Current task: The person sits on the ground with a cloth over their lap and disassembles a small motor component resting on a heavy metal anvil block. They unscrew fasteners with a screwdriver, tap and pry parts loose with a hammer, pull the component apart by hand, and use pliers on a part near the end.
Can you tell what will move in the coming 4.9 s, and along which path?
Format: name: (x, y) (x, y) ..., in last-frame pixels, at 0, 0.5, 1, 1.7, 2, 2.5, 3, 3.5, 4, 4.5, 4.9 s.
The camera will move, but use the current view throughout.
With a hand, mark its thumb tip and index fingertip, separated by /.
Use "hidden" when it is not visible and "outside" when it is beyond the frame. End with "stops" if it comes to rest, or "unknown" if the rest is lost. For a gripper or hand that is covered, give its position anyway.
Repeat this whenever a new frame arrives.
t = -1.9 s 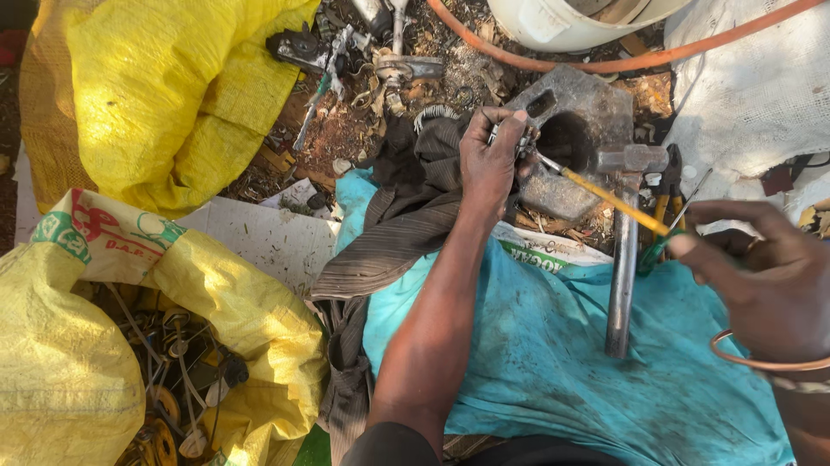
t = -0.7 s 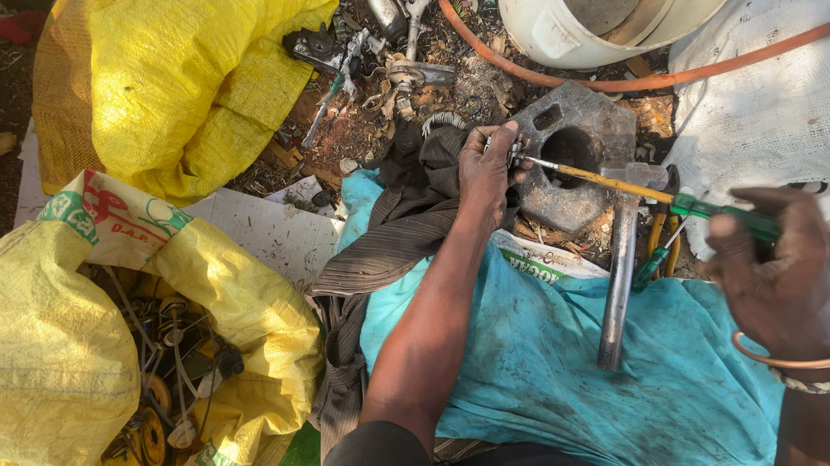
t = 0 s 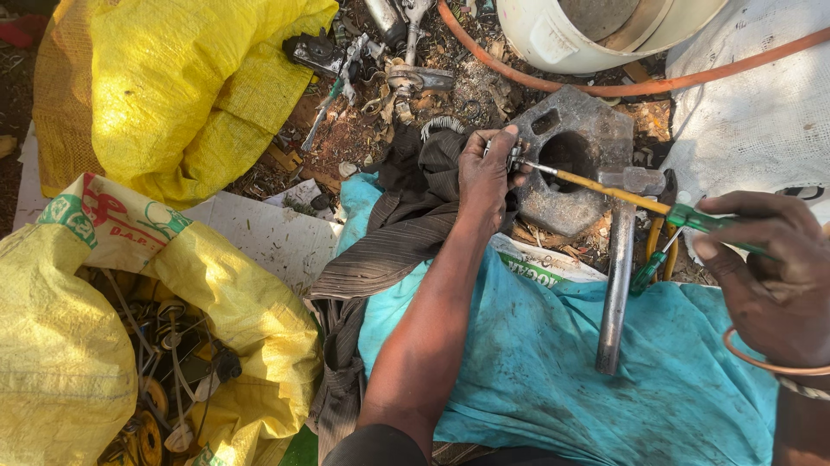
long screwdriver with green handle and yellow shaft: (655, 206) (661, 199) (699, 149) (691, 134) (692, 136) (697, 137) (601, 164) (644, 168) (625, 174) (630, 184) (637, 192)
small motor component: (510, 155) (514, 156) (524, 160) (533, 158) (536, 157) (539, 158) (542, 161) (541, 181) (554, 195) (551, 195) (548, 199)
left hand: (507, 128)/(503, 136) (512, 126)/(508, 137) (525, 131)/(524, 142) (534, 129)/(537, 143) (537, 130)/(537, 142) (541, 131)/(542, 145) (554, 135)/(544, 147) (553, 141)/(560, 159) (573, 168)/(577, 172) (574, 163)/(576, 171) (574, 170)/(578, 165)
right hand: (704, 233)/(723, 222) (703, 230)/(735, 212) (667, 149)/(713, 128) (631, 148)/(683, 104) (623, 152)/(666, 112) (624, 150)/(686, 92) (566, 166)/(571, 167) (604, 167)/(603, 162) (591, 173)/(593, 168) (597, 183)/(596, 171) (604, 186)/(605, 174)

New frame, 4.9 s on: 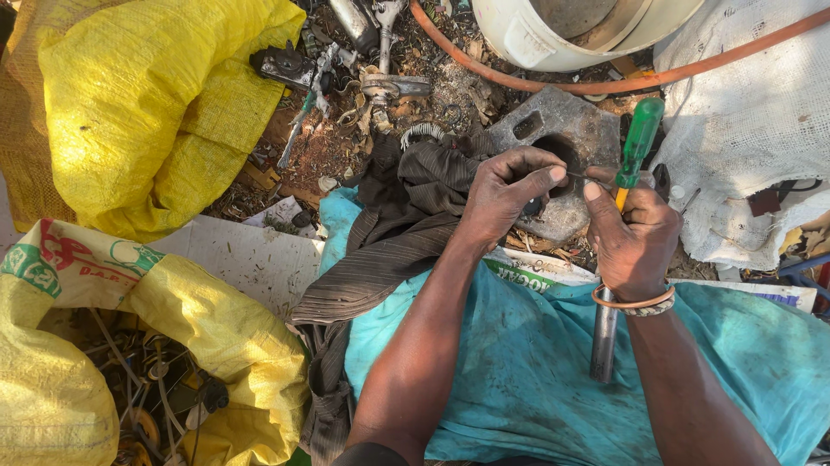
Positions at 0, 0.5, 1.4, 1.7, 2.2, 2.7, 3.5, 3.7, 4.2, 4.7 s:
long screwdriver with green handle and yellow shaft: (622, 194) (643, 198) hidden hidden (669, 285) (720, 307) (820, 285) (720, 243) (722, 220) (722, 220)
steel hammer: (606, 321) (606, 321) (606, 321) (606, 321) (606, 321) (606, 321) (606, 321) (606, 321) (606, 321) (647, 259)
small motor component: (533, 205) (527, 195) (547, 159) (551, 159) (298, 335) (334, 296) (504, 167) (496, 136) (560, 178) (551, 212)
left hand: (558, 174)/(562, 168) (543, 158)/(546, 164) (545, 110)/(554, 105) (559, 114)/(571, 115) (277, 308)/(292, 303) (296, 298)/(315, 271) (476, 158)/(507, 140) (476, 131)/(492, 107) (554, 203)/(554, 154) (561, 232)/(542, 182)
right hand: (589, 190)/(590, 176) (616, 194)/(615, 191) (602, 202)/(600, 204) unknown

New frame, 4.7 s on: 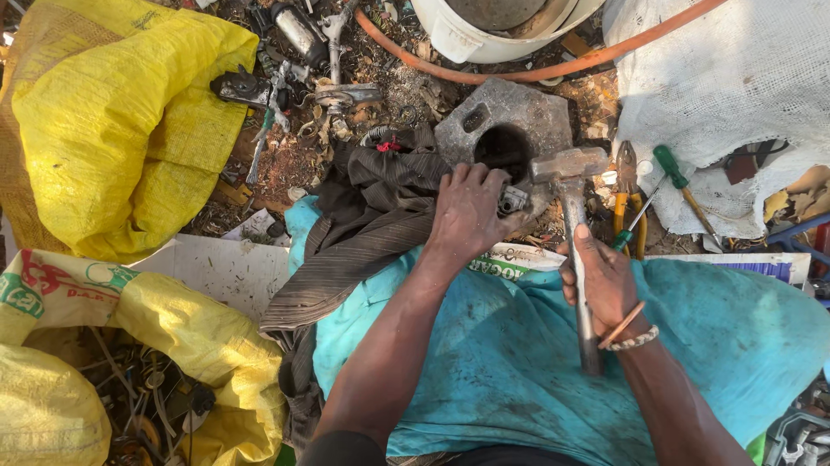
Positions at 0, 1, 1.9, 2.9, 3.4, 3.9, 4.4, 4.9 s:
steel hammer: (577, 239) (578, 254) (568, 253) (558, 273) stops
small motor component: (512, 201) (511, 201) (510, 200) (556, 225) (514, 160) (502, 154) (454, 114) (468, 108)
small metal motor casing piece: hidden hidden hidden hidden (566, 221) (559, 228) (577, 250) hidden
left hand: (524, 219)/(500, 172) (517, 227)/(511, 180) (517, 227)/(511, 178) (551, 226)/(558, 197) (510, 161)/(527, 147) (481, 145)/(515, 135) (439, 108)/(459, 110) (443, 99)/(459, 100)
right hand: (580, 231)/(558, 255) (564, 285)/(586, 258) (554, 282)/(576, 259) (544, 262)/(595, 218) (561, 245)/(590, 210) (560, 249)/(563, 198) (583, 260)/(570, 234) (415, 220)/(394, 187)

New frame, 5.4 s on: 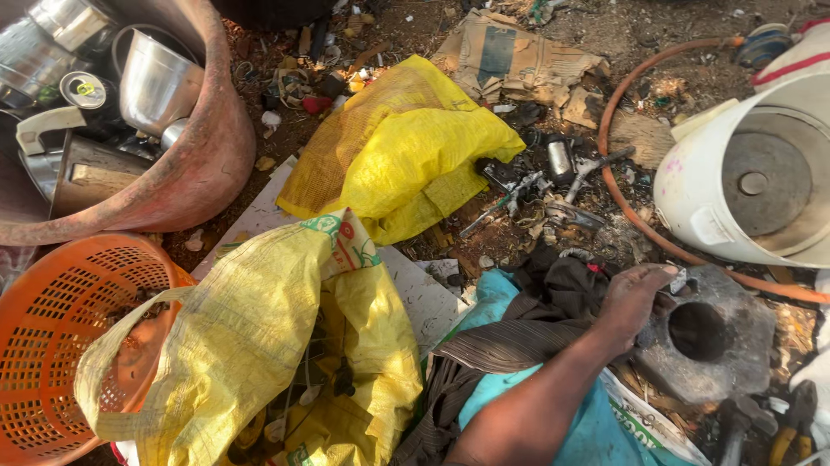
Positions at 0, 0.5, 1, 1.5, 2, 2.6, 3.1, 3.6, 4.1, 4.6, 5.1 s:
steel hammer: (735, 440) (735, 440) (735, 440) outside outside outside outside (789, 436) (778, 425) (809, 446) (793, 438)
small motor component: (677, 281) (677, 299) (670, 325) (683, 365) (678, 359) (692, 365) (690, 365) (694, 363) (693, 362) (704, 366) (711, 359)
left hand: (669, 272)/(675, 276) (671, 301)/(685, 285) (669, 336)/(676, 309) (677, 368)/(695, 349) (661, 355)/(692, 353) (677, 370)/(693, 357) (674, 366)/(710, 356) (666, 360)/(703, 339) (667, 361)/(701, 338) (684, 365)/(716, 359) (687, 359)/(715, 334)
right hand: (656, 418)/(660, 401) outside outside (678, 458)/(679, 458) (684, 463)/(683, 451) (682, 462)/(683, 451) outside (706, 461)/(741, 439) (708, 454)/(740, 432) outside/(762, 459) outside/(752, 454)

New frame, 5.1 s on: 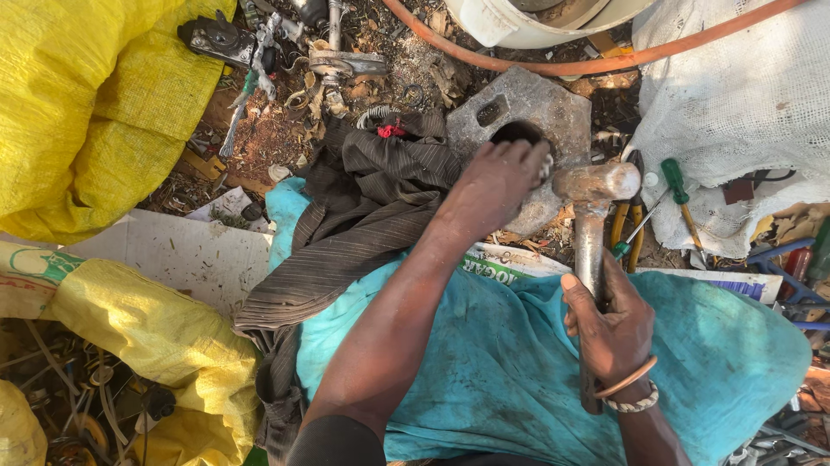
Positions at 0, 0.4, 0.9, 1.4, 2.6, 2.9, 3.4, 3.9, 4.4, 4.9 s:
steel hammer: (590, 256) (575, 237) (536, 206) (503, 159) (505, 130) (516, 132) (550, 183) (539, 218) (505, 202) (513, 204)
small motor component: (543, 167) (462, 107) (453, 105) (461, 100) (470, 96) (472, 95) (475, 92) (447, 134) stops
left hand: (522, 177)/(542, 138) (463, 111)/(455, 86) (452, 111)/(446, 87) (457, 98)/(455, 85) (466, 92)/(465, 88) (467, 95)/(459, 89) (469, 87)/(473, 71) (443, 118)/(432, 137) (443, 118)/(436, 133) (445, 118)/(441, 135)
right hand: (566, 281)/(590, 245) (557, 263)/(579, 221) (525, 239)/(542, 193) (501, 198)/(525, 152) (515, 171)/(546, 116) (524, 175)/(555, 121) (547, 224)/(571, 174) (535, 258)/(566, 213) (505, 224)/(540, 175) (511, 218)/(552, 170)

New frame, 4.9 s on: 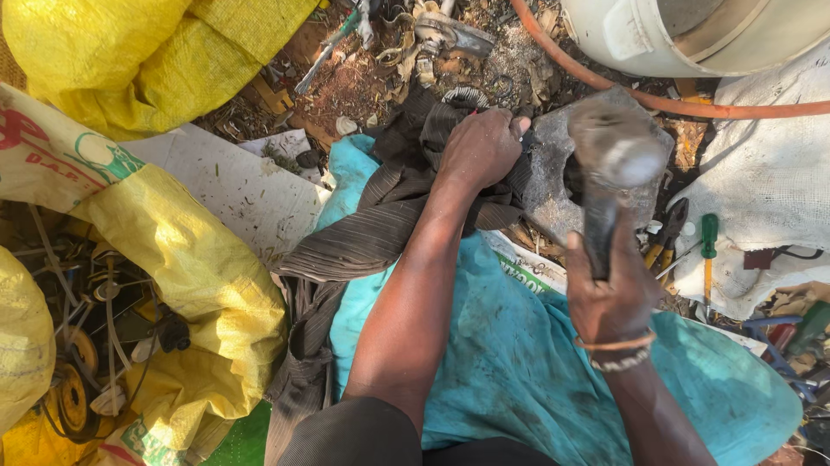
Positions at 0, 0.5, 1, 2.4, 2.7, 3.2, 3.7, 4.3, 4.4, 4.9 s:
steel hammer: (602, 220) (565, 205) (586, 309) (582, 275) (582, 275) (582, 275) (582, 275) (596, 292) (620, 265) (584, 210)
small motor component: (524, 135) (526, 133) (509, 132) (427, 35) (437, 39) (464, 63) (539, 109) (535, 147) (537, 146) (541, 136)
dark striped cloth: (385, 210) (385, 210) (385, 210) (368, 227) (371, 223) (370, 216) (382, 208) stops
left hand: (524, 117)/(509, 133) (522, 121)/(509, 134) (506, 107)/(486, 128) (395, 34)/(433, 46) (408, 47)/(427, 37) (438, 56)/(469, 47) (525, 100)/(519, 105) (536, 138)/(521, 142) (539, 133)/(522, 136) (548, 154)/(554, 121)
right hand: (573, 233)/(630, 197) (551, 240)/(582, 204) (580, 321)/(567, 296) (481, 238)/(490, 233) (480, 238)/(487, 234) (480, 228)/(490, 222) (596, 197)/(608, 194) (588, 297)/(577, 285) (599, 290)/(610, 265) (569, 240)/(601, 206)

